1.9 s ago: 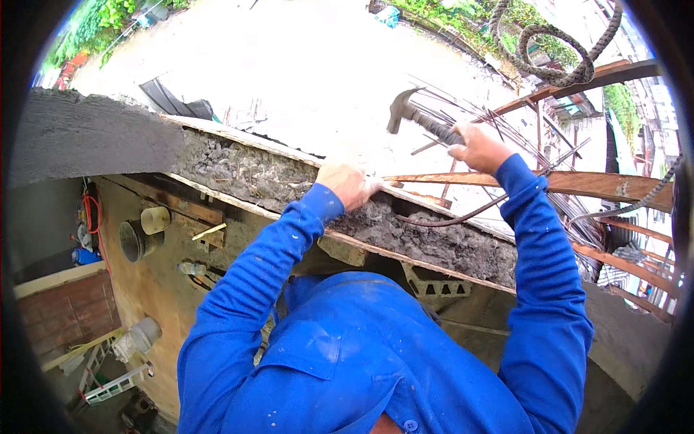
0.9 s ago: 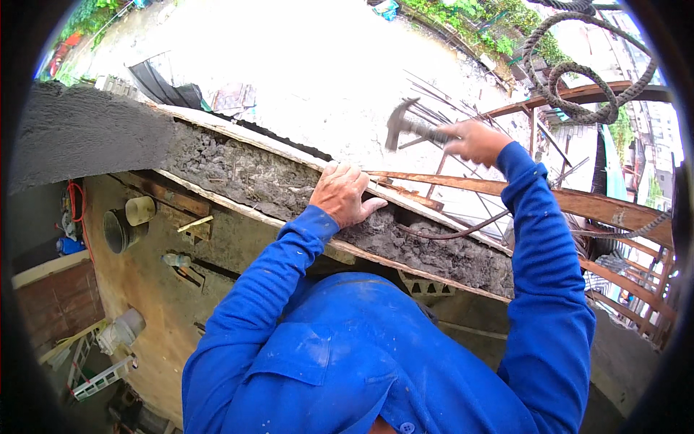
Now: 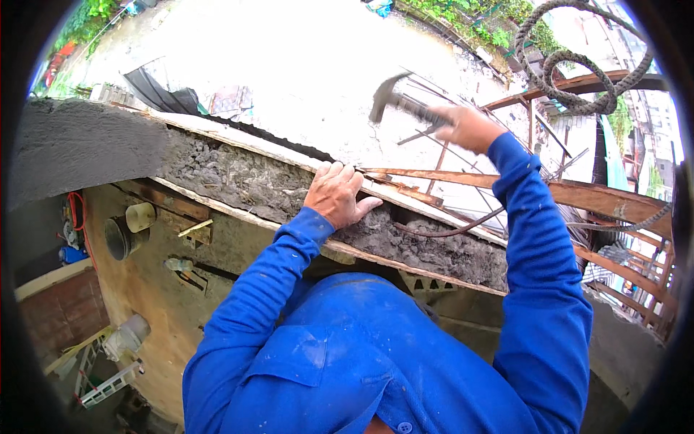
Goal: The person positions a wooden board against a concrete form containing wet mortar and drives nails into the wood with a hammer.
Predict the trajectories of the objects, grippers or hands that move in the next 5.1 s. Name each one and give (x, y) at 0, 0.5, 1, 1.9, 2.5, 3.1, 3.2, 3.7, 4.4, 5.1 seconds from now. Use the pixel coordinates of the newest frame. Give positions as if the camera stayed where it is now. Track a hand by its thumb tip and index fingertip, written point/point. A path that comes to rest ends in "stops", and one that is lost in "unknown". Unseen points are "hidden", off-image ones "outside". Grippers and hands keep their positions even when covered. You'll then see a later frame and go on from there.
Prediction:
claw hammer with dark wrapped handle: (410, 106) (413, 111) (422, 122) (443, 338) (387, 375) (410, 362) (423, 350) (410, 344) (395, 385) (363, 402)
left hand: (379, 199)/(358, 184) (378, 199)/(356, 185) (377, 200)/(359, 182) (373, 190)/(357, 165) (351, 155)/(343, 128) (288, 316)/(278, 305) (285, 333)/(276, 326) (317, 401)/(315, 400) (274, 388)/(270, 384) (281, 404)/(278, 400)
right hand: (443, 132)/(431, 109) (441, 141)/(430, 118) (449, 155)/(442, 129) (426, 348)/(433, 345) (380, 383)/(383, 384) (411, 369)/(415, 368) (426, 361)/(429, 360) (424, 354)/(426, 349) (398, 393)/(403, 389) (367, 408)/(371, 407)

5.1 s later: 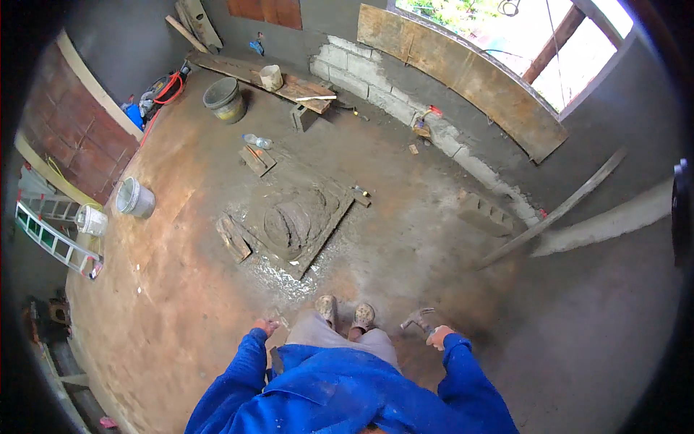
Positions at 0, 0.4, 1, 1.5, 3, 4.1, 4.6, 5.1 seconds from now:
claw hammer with dark wrapped handle: (424, 324) (376, 349) (319, 366) (363, 352) (484, 127) (473, 23) (443, 11) (431, 14)
left hand: (279, 320)/(274, 318) (278, 310)/(272, 304) (242, 333)/(233, 317) (255, 329)/(245, 312) (410, 51)/(400, 50) (443, 30)/(433, 28) stops
right hand: (427, 340)/(433, 341) (371, 359)/(375, 363) (314, 374)/(320, 378) (359, 363)/(364, 367) (485, 136)/(487, 140) (472, 28)/(475, 30) (445, 16)/(447, 18) (434, 18)/(436, 20)

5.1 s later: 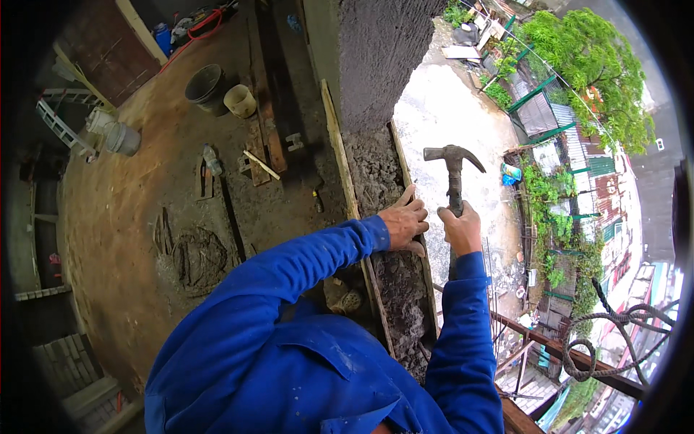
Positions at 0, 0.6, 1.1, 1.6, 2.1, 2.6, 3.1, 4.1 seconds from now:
claw hammer with dark wrapped handle: (455, 187) (430, 164) (429, 169) (469, 260) (431, 299) (416, 309) (412, 303) (416, 301)
left hand: (422, 251)/(419, 225) (423, 251)/(422, 225) (425, 250)/(426, 221) (345, 152)/(343, 148) (318, 230)/(316, 226) (316, 246)/(315, 241) (365, 207)/(359, 202) (388, 201)/(384, 199)
right hand: (444, 206)/(449, 210) (428, 187)/(440, 174) (430, 193)/(439, 184) (453, 281)/(452, 278) (420, 312)/(420, 316) (405, 323)/(409, 323) (402, 319)/(408, 316) (407, 319)/(412, 312)

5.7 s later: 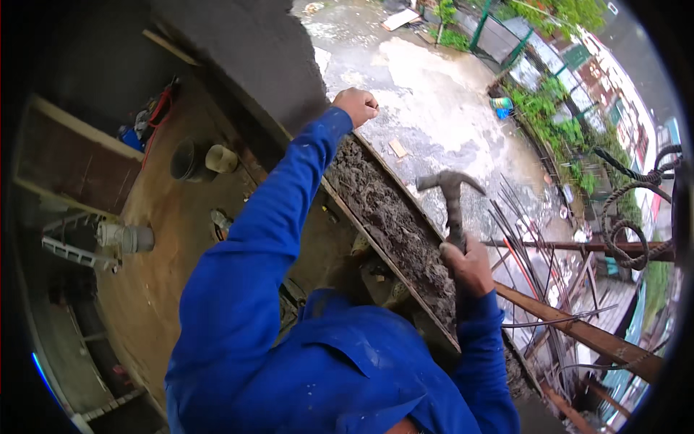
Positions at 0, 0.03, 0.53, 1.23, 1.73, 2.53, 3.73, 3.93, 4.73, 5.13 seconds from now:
claw hammer with dark wrapped handle: (454, 214) (456, 204) (436, 145) (400, 131) (410, 130) (416, 119) (417, 124) (400, 139) (440, 125) (450, 136)
left hand: (374, 113)/(371, 109) (374, 112)/(372, 108) (359, 128)/(357, 126) (355, 125)/(355, 119) (353, 128)/(352, 118) (406, 198)/(388, 176) (404, 198)/(386, 176) (408, 198)/(391, 175) (405, 200)/(390, 177) (390, 142)/(383, 139)
right hand: (446, 249)/(453, 248) (447, 236)/(454, 236) (437, 164)/(446, 147) (409, 142)/(410, 122) (413, 143)/(414, 126) (419, 137)/(422, 121) (419, 139)/(422, 126) (409, 150)/(413, 129) (439, 135)/(443, 123) (448, 150)/(453, 137)

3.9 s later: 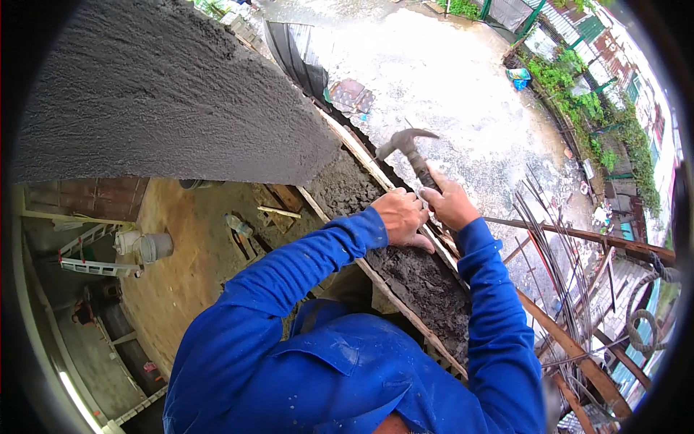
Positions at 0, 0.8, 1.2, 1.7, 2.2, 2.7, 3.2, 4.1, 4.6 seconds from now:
claw hammer with dark wrapped handle: (420, 166) (468, 147) (480, 169) (499, 231) (509, 249) (494, 246) (488, 200) (427, 146) (422, 147)
left hand: (429, 245)/(410, 215) (427, 246)/(409, 216) (409, 193)/(399, 182) (386, 228)/(383, 224) (376, 219)/(372, 213) (374, 239)/(374, 230) (378, 112)/(378, 105) (355, 128)/(351, 125) (349, 131)/(345, 131)
right hand: (431, 181)/(434, 152) (467, 163)/(470, 142) (478, 191)/(484, 167) (492, 256)/(503, 224) (501, 276)/(513, 245) (486, 272)/(498, 239) (483, 227)/(493, 196) (430, 174)/(436, 147) (428, 173)/(432, 142)

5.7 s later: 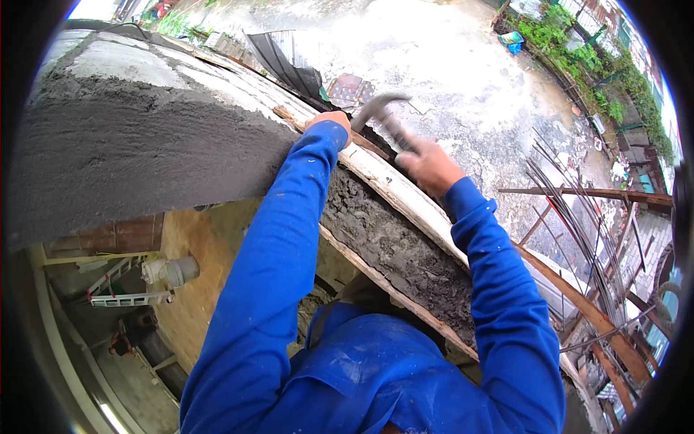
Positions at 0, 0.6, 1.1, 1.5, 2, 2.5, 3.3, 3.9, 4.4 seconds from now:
claw hammer with dark wrapped handle: (395, 129) (404, 132) (388, 132) (389, 133) (430, 119) (405, 132) (402, 136) (406, 136) (431, 116)
left hand: (337, 134)/(331, 129) (405, 224)/(385, 189) (408, 219)/(385, 194) (407, 220)/(385, 195) (406, 221)/(384, 196) stops
right hand: (400, 155)/(403, 130) (413, 155)/(413, 134) (402, 154)/(401, 127) (405, 153)/(406, 128) (421, 142)/(428, 116) (411, 158)/(411, 128) (411, 163)/(408, 136) (416, 159)/(416, 133) (423, 145)/(423, 124)

